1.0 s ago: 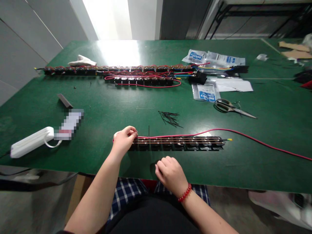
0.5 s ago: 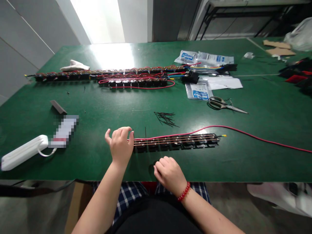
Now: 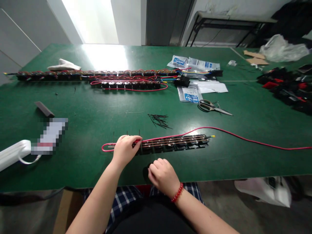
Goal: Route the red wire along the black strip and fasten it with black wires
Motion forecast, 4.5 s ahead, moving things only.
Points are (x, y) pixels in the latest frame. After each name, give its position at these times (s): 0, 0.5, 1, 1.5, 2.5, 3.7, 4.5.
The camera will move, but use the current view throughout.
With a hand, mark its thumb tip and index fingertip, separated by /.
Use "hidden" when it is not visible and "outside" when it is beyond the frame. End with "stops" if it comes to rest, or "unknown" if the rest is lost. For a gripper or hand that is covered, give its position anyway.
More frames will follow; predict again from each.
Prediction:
left hand: (141, 141)/(142, 140) (139, 143)/(140, 138) (135, 149)/(134, 140) stops
right hand: (150, 168)/(153, 173) (150, 168)/(153, 172) (150, 168)/(153, 173) (150, 169)/(153, 173) (150, 169)/(153, 173) (150, 169)/(153, 173) (162, 122)/(160, 122)

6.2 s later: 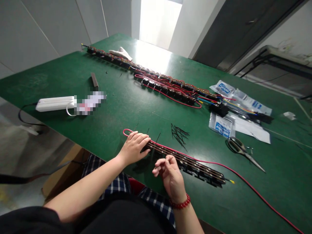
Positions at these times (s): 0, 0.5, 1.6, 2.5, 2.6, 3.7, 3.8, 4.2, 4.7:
short black tie wire: (161, 164) (157, 161) (156, 158) (149, 160) (149, 159) (154, 161) (153, 160) (152, 158) (153, 156)
left hand: (149, 149)/(151, 140) (147, 149)/(150, 143) (152, 159)/(151, 158) (147, 156)/(147, 154) (146, 155)/(147, 154) (151, 159)/(153, 161) (150, 159)/(152, 161) (146, 155)/(148, 157) (145, 153)/(147, 155)
right hand: (166, 159)/(166, 161) (164, 159)/(164, 159) (164, 159)/(165, 159) (149, 165)/(150, 165) (151, 164)/(153, 161) (159, 160)/(159, 160) stops

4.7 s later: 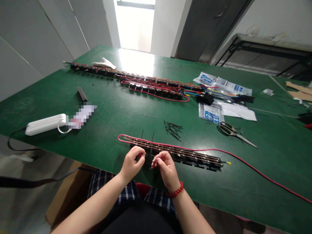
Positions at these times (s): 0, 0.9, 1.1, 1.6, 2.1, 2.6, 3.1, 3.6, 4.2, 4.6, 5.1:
black strip with copper rails: (173, 154) (173, 154) (173, 154) (173, 154) (173, 154) (173, 154) (173, 154) (171, 151) (163, 152) stops
short black tie wire: (150, 155) (152, 159) (152, 159) (152, 158) (154, 158) (159, 157) (163, 152) (163, 152) (175, 145) (174, 146) (173, 148)
left hand: (143, 154)/(145, 155) (147, 159)/(152, 160) (146, 159)/(151, 159) (150, 160)/(153, 160) (149, 159)/(152, 158) (148, 158)/(152, 157) (157, 157)/(161, 153) (161, 152)/(161, 143) (154, 153)/(152, 144) stops
right hand: (157, 158)/(158, 158) (157, 157)/(158, 156) (156, 157)/(158, 156) (155, 157)/(155, 157) (161, 157)/(161, 156) (167, 162)/(165, 157) (168, 158)/(166, 154) (167, 158)/(166, 155) (178, 147)/(177, 144) (179, 144)/(178, 142) (177, 149)/(176, 148)

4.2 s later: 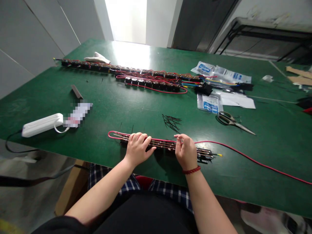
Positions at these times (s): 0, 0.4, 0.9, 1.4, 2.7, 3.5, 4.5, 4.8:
long red wire: (198, 142) (198, 144) (196, 145) (197, 145) (204, 148) (195, 149) (196, 146) (196, 147)
short black tie wire: (175, 138) (173, 138) (172, 140) (170, 142) (183, 145) (194, 147) (204, 142) (206, 142)
left hand: (153, 146)/(151, 138) (154, 145)/(151, 138) (154, 145)/(152, 139) (163, 150)/(163, 140) stops
right hand: (177, 140)/(176, 137) (178, 137)/(177, 135) (177, 142)/(176, 140) (175, 144)/(174, 141) (188, 146)/(187, 145) (199, 148)/(199, 146) (209, 142)/(210, 141) (211, 142)/(212, 140)

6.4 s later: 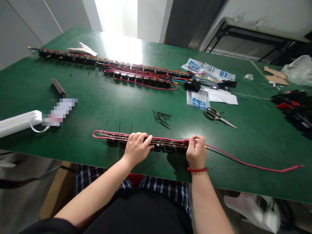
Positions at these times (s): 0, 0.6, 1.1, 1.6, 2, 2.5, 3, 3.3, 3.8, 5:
long red wire: (185, 141) (177, 139) (180, 140) (181, 139) (180, 139) (178, 138) (180, 139) (181, 139) (182, 139) (180, 137)
black strip with copper rails: (155, 144) (154, 143) (151, 143) (151, 142) stops
short black tie wire: (187, 138) (174, 134) (150, 137) (151, 137) (148, 137) (141, 144) (141, 141) (141, 139) (143, 136) (144, 136)
left hand: (152, 145)/(152, 137) (151, 145)/(152, 136) (149, 144)/(150, 137) (150, 144)/(150, 136) (137, 143)/(133, 132) (138, 142)/(134, 133) (138, 142)/(134, 133) (138, 136)/(140, 135) (142, 131)/(146, 127) (141, 135)/(144, 136)
right hand: (191, 139)/(191, 137) (181, 138)/(181, 134) (153, 140)/(152, 135) (153, 139)/(151, 135) (153, 138)/(151, 133) (145, 147)/(141, 146) (144, 143)/(141, 144) (143, 142)/(142, 143) (144, 141)/(142, 140) (146, 138)/(143, 137)

